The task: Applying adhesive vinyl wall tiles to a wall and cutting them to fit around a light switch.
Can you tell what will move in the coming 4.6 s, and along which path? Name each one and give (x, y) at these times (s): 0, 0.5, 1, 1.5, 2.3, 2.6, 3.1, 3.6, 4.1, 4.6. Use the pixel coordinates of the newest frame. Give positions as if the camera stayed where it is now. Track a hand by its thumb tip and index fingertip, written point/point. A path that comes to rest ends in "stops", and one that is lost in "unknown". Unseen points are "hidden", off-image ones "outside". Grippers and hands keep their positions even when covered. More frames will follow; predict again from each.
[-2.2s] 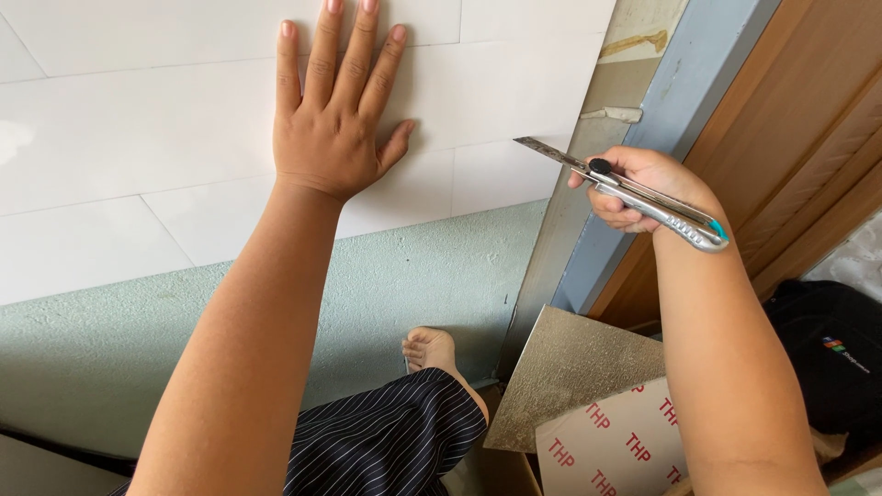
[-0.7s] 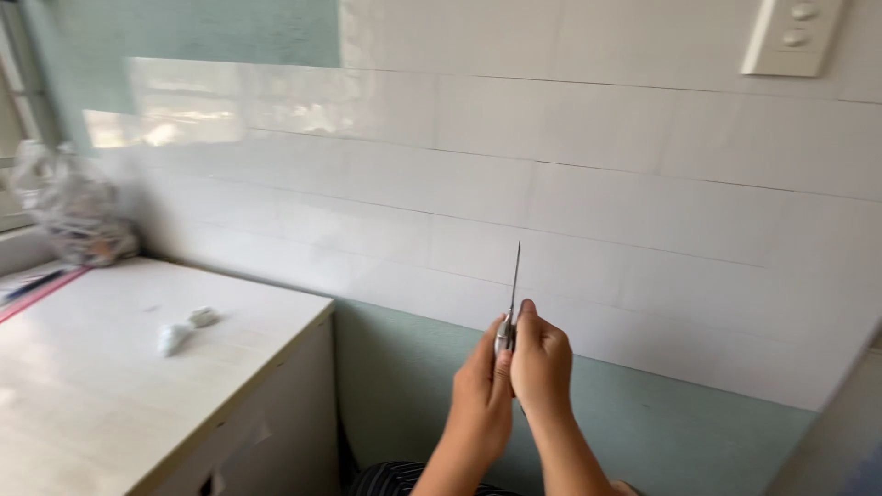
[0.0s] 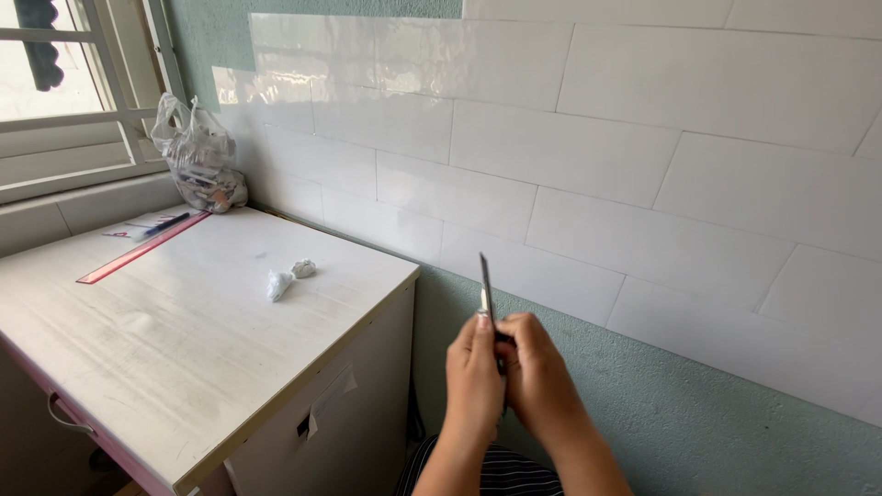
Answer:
silver utility knife: (491, 331) (479, 330) (505, 335) (521, 334) (523, 333) (519, 281) (244, 236) (250, 268) (258, 269) (264, 272)
left hand: (482, 319)/(507, 334) (474, 314)/(492, 303) (500, 325)/(510, 310) (520, 332)/(520, 308) (520, 331)/(519, 305) (517, 282)/(505, 254) (260, 246)/(239, 237) (251, 278)/(233, 271) stops
right hand: (501, 340)/(503, 328) (492, 357)/(499, 362) (515, 354)/(512, 374) (530, 358)/(518, 392) (533, 346)/(519, 380) (531, 301)/(528, 322) unknown

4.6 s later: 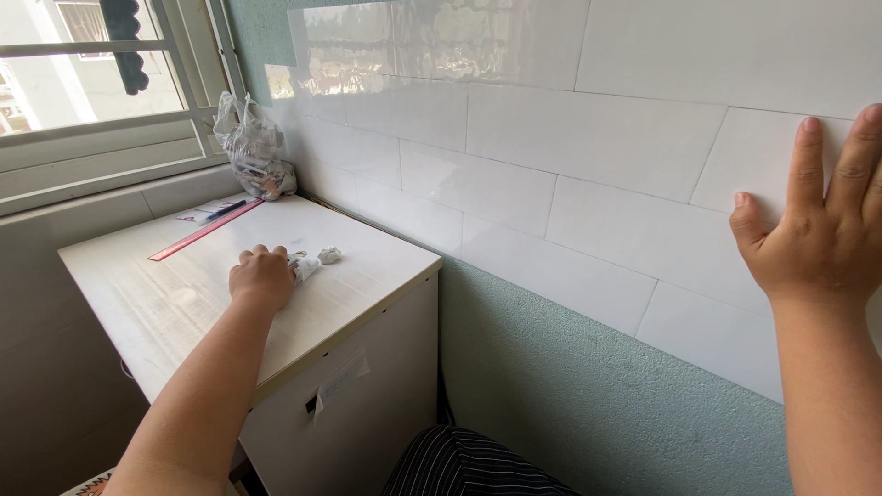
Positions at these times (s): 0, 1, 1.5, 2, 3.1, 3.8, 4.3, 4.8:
silver utility knife: (292, 262) (283, 275) (277, 283) hidden hidden hidden hidden hidden
left hand: (294, 268)/(280, 259) (313, 217)/(299, 206) (554, 187)/(553, 142) (720, 215)/(706, 145) (706, 245)/(689, 183) (844, 227)/(835, 148) outside outside
right hand: (745, 197)/(810, 128) (744, 189)/(800, 121) (754, 196)/(819, 130) (761, 221)/(823, 160) outside outside outside outside

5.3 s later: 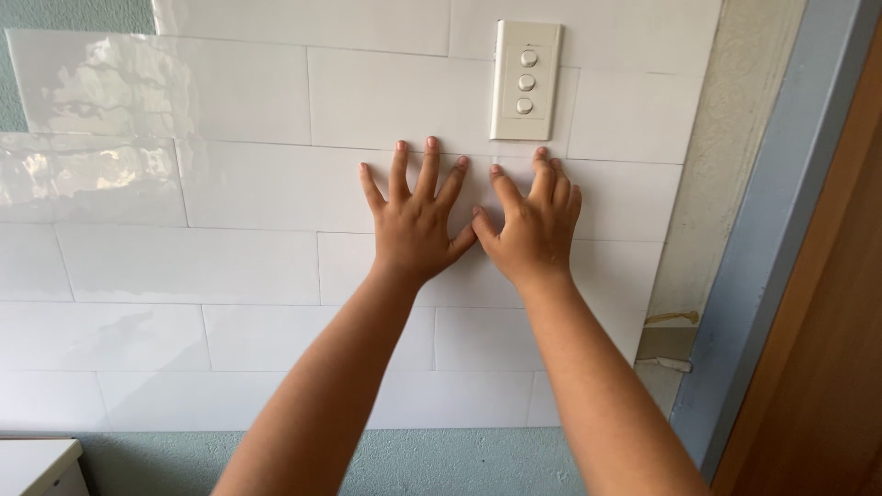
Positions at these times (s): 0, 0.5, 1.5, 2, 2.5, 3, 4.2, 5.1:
left hand: (475, 215)/(460, 154) (384, 187)/(330, 103) (379, 169)/(331, 106) (376, 166)/(327, 101) (377, 167)/(328, 102) (375, 164)/(326, 99) (450, 180)/(434, 111) (449, 177)/(428, 111)
right hand: (480, 206)/(499, 169) (535, 158)/(640, 105) (543, 153)/(615, 116) (556, 171)/(555, 139) (553, 169)/(550, 136) (550, 172)/(547, 136) (504, 170)/(520, 132) (498, 171)/(509, 132)

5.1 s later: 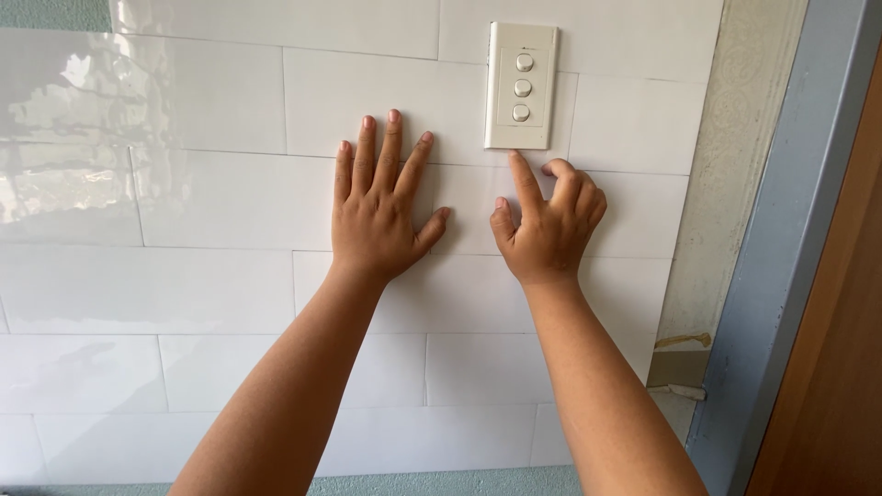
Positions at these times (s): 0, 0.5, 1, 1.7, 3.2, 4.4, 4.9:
right hand: (501, 198)/(514, 156) (501, 200)/(511, 159) (501, 202)/(512, 160) (485, 205)/(496, 166) (468, 208)/(483, 164) (477, 206)/(500, 163) (488, 225)/(501, 173)

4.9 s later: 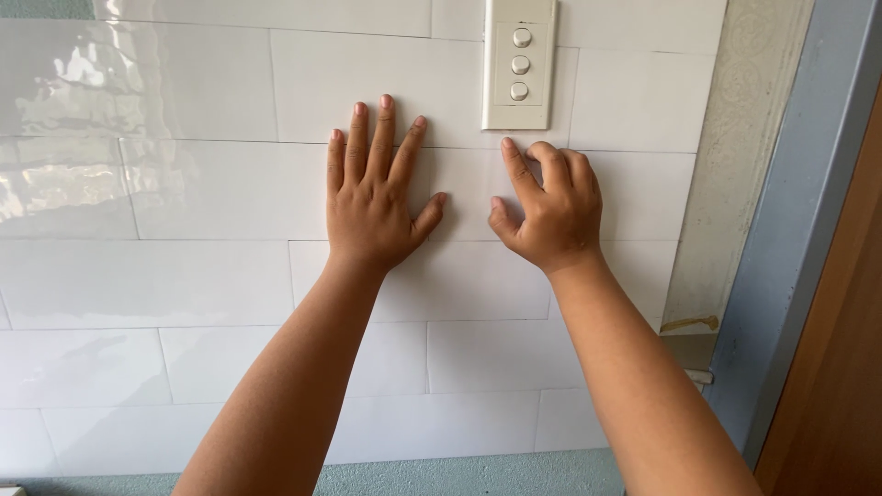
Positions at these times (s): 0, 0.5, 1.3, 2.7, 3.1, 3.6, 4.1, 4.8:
left hand: (443, 190)/(416, 118) (439, 190)/(417, 119) (441, 214)/(418, 138) (459, 143)/(461, 38) (498, 200)/(503, 106) (467, 189)/(464, 141) (447, 187)/(454, 146) (454, 192)/(418, 123)
right hand: (492, 202)/(504, 145) (516, 182)/(544, 133) (517, 203)/(561, 139) (590, 128)/(610, 50) (571, 190)/(593, 132) (543, 215)/(565, 162) (540, 216)/(564, 168) (544, 220)/(568, 173)

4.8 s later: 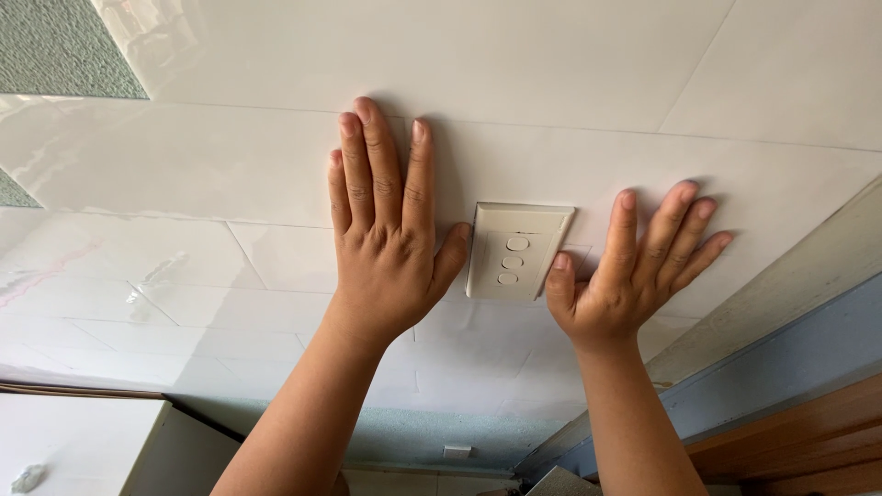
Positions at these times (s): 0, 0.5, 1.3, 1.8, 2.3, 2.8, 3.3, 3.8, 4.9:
left hand: (459, 219)/(415, 125) (457, 250)/(445, 190) (466, 260)/(447, 197) (463, 257)/(449, 198) (534, 73)/outside (537, 93)/outside (534, 97)/outside (531, 107)/outside (423, 299)/(421, 240)
right hand: (569, 253)/(630, 190) (566, 270)/(606, 216) (539, 280)/(564, 223) (512, 262)/(536, 199) (555, 74)/outside (537, 149)/(587, 23) (621, 73)/outside (612, 144)/(712, 42) (576, 303)/(639, 249)

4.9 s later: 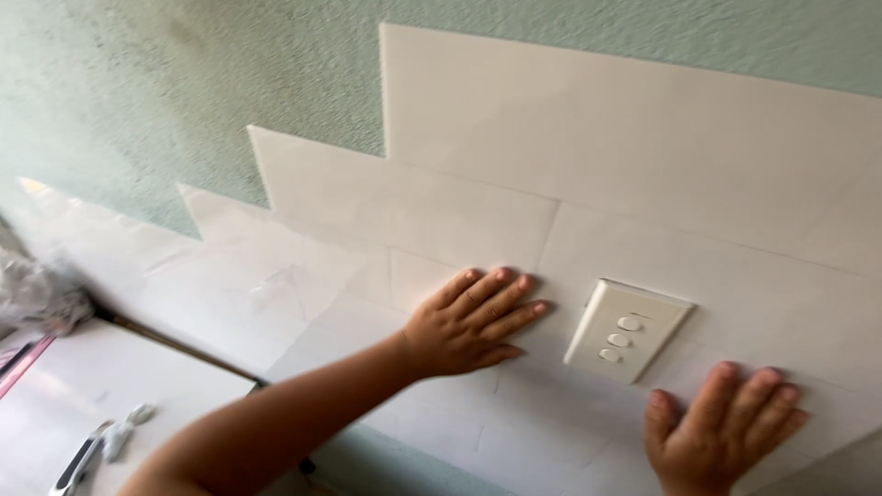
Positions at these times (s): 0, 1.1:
left hand: (521, 346)/(535, 296) (363, 290)/(301, 253)

